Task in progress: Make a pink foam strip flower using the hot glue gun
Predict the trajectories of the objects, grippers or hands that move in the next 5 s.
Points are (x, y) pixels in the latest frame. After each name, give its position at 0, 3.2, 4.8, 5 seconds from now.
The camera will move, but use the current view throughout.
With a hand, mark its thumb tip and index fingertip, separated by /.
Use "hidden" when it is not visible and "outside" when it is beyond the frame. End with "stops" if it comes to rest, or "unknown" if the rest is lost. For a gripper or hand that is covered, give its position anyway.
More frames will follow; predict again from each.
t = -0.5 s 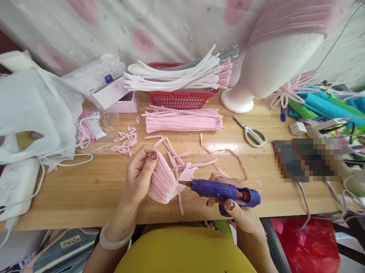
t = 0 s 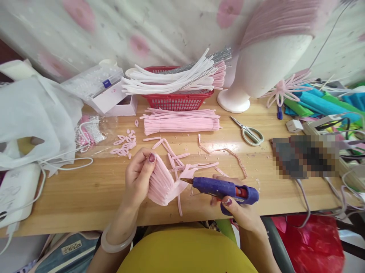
pink strip flower bundle: (163, 183) (96, 182) (128, 178) (128, 177)
blue hot glue gun: (225, 190) hidden (257, 167) (257, 167)
single pink looped strip: (204, 166) (190, 156) (202, 164) (201, 163)
left hand: (153, 155)/(156, 162) (74, 152)/(71, 171) (112, 150)/(114, 157) (113, 150)/(115, 159)
right hand: (221, 197)/(218, 204) (192, 154)/(193, 157) (204, 171)/(201, 173) (203, 170)/(201, 174)

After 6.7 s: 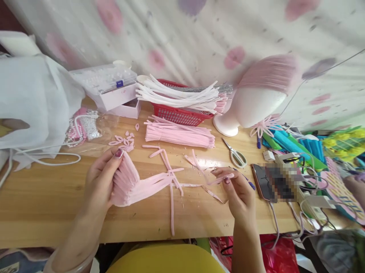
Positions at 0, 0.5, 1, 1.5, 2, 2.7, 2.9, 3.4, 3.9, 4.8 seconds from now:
pink strip flower bundle: (135, 187) (124, 191) (156, 140) (177, 131) (176, 131) (181, 136) (185, 135) (188, 134) (192, 137) (186, 141)
single pink looped strip: (210, 182) (231, 173) (269, 116) (219, 123) (214, 122) (213, 127) (212, 127) (213, 125) hidden hidden
left hand: (124, 152)/(123, 158) (114, 146)/(111, 157) (172, 72)/(161, 92) (193, 95)/(186, 107) (194, 91)/(187, 105) (200, 96)/(190, 109) (202, 97)/(192, 110) (203, 100)/(194, 112) (207, 104)/(198, 118) (211, 108)/(199, 119)
right hand: (224, 176)/(216, 179) (249, 163)/(243, 166) (305, 95)/(277, 111) (235, 99)/(228, 109) (231, 96)/(227, 106) (223, 105)/(225, 111) (222, 105)/(223, 112) (222, 104)/(222, 110) (222, 102)/(222, 99) (233, 88)/(220, 98)

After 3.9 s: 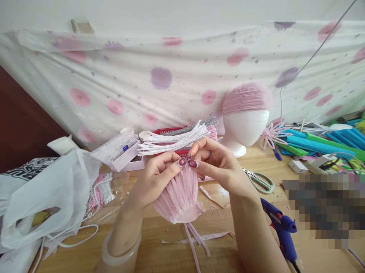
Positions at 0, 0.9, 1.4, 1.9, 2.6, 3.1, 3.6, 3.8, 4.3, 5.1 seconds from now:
pink strip flower bundle: (179, 197) (174, 203) (161, 182) (161, 186) (165, 195) (170, 197) (171, 195) (172, 194) (165, 189) (161, 181)
right hand: (190, 163)/(193, 156) (195, 150)/(191, 156) (180, 183)/(178, 179) (185, 177)/(180, 179) (183, 178)/(177, 186) (186, 179)/(175, 181) (183, 181)/(179, 186) (183, 181)/(177, 186) (182, 183)/(175, 180) (181, 194)/(192, 196)

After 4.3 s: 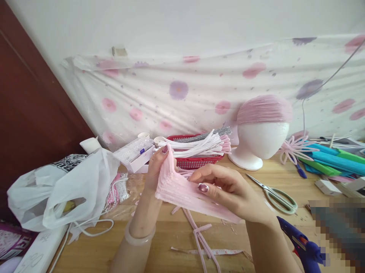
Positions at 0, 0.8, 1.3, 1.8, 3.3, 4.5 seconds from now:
pink strip flower bundle: (182, 191) (178, 184) (191, 213) (197, 216) (197, 217) (202, 162)
right hand: (199, 187)/(192, 184) (195, 199)/(206, 202) (212, 221)/(222, 229) (218, 223)/(223, 231) (218, 225)/(224, 233) (218, 185)/(225, 195)

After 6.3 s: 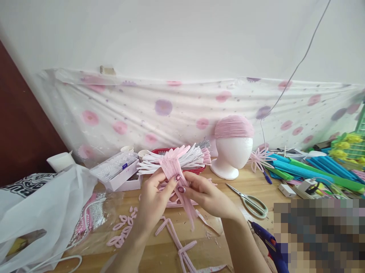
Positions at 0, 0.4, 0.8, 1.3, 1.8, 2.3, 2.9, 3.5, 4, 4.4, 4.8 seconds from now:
pink strip flower bundle: (175, 171) (179, 166) (176, 175) (166, 213) (168, 224) (172, 226) (172, 225) (165, 213) (165, 207) (182, 167) (182, 165)
left hand: (180, 177)/(182, 174) (182, 179)/(186, 174) (132, 158)/(133, 172) (170, 180)/(168, 198) (180, 189)/(174, 206) (182, 188)/(180, 201) (183, 189)/(179, 201) (168, 174)/(166, 186) (160, 166)/(164, 176) (163, 170)/(164, 162) (183, 187)/(183, 177)
right hand: (178, 188)/(175, 189) (177, 185)/(179, 191) (179, 198)/(188, 209) (181, 227)/(177, 236) (194, 183)/(195, 200) (187, 186)/(202, 202) (187, 185)/(203, 205) (193, 185)/(181, 198) (179, 231)/(188, 240) (181, 190)/(187, 202) (180, 187)/(186, 200)

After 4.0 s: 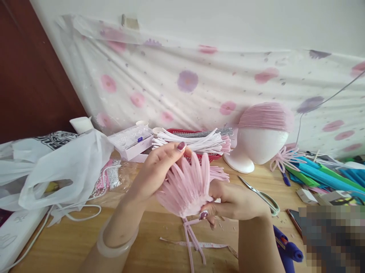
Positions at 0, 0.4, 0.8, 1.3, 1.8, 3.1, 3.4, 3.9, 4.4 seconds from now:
pink strip flower bundle: (186, 187) (209, 149) (210, 147) (207, 147) (191, 173) (191, 207) (192, 204) (192, 201) (194, 198)
left hand: (187, 143)/(189, 155) (190, 148)/(189, 140) (212, 171)/(210, 160) (202, 166)/(194, 144) (192, 155)/(191, 157) (207, 185)/(202, 188) (205, 182)/(198, 185) (205, 179)/(197, 181) (205, 173)/(201, 177)
right hand: (199, 213)/(204, 221) (206, 173)/(207, 186) (206, 170)/(207, 184) (203, 169)/(204, 182) (195, 202)/(195, 209) (205, 176)/(221, 190) (210, 172)/(220, 188) (214, 163)/(220, 183) (213, 161)/(216, 180)

